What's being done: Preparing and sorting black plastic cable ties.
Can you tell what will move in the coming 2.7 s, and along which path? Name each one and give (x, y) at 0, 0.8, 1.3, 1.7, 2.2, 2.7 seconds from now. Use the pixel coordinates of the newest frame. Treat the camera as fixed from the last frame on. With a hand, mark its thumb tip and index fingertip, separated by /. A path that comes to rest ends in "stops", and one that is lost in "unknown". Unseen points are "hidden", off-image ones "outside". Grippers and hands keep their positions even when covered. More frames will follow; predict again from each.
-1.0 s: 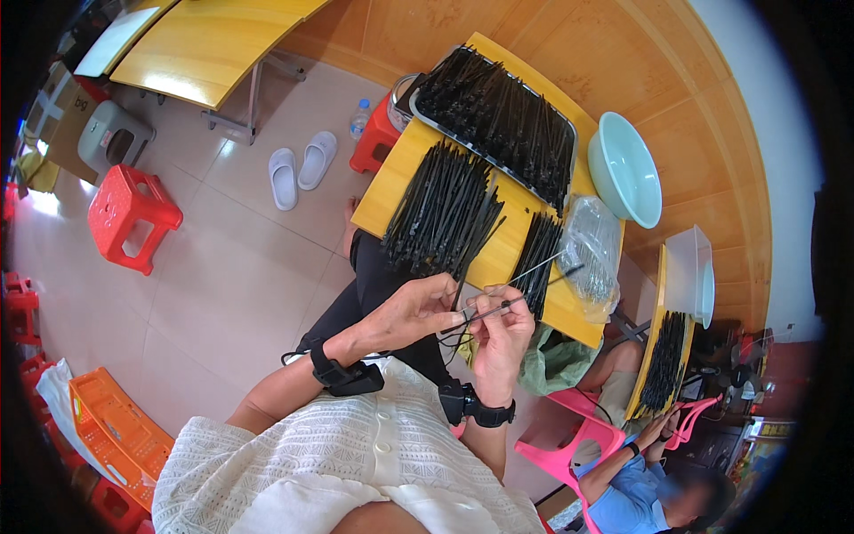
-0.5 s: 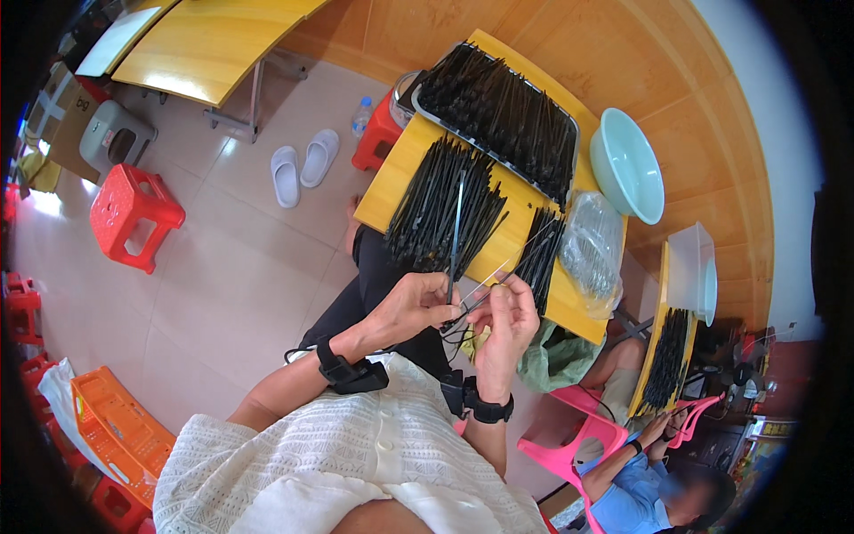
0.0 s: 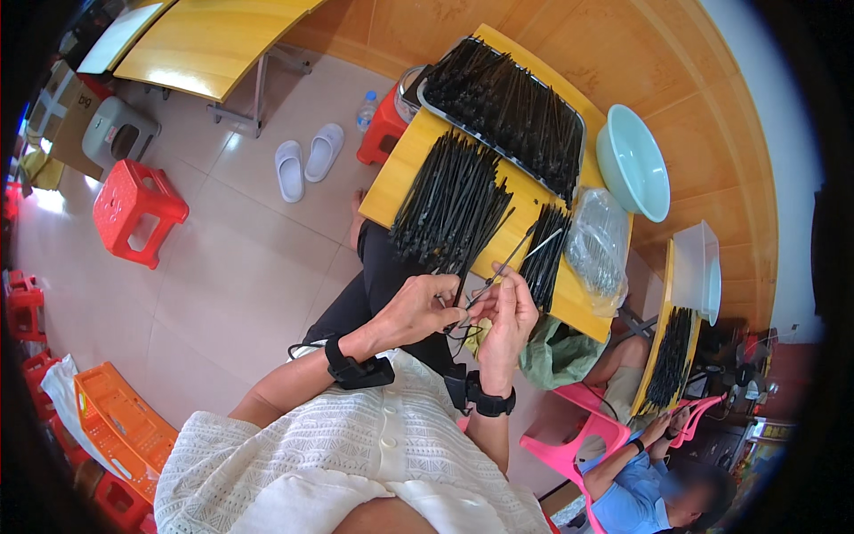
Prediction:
black cable tie piece with thin metal rod: (486, 286) (484, 288) (477, 290) (483, 276) (530, 274) hidden
left hand: (459, 312)/(449, 312) (457, 318)/(452, 314) (458, 308)/(461, 300) (461, 302)/(461, 293) (520, 289)/(517, 269) (533, 257)/(515, 250)
right hand: (497, 280)/(497, 268) (491, 276)/(509, 263) (480, 282)/(504, 252) (480, 284)/(514, 253) (510, 308)/(529, 287) (542, 284)/(564, 279)

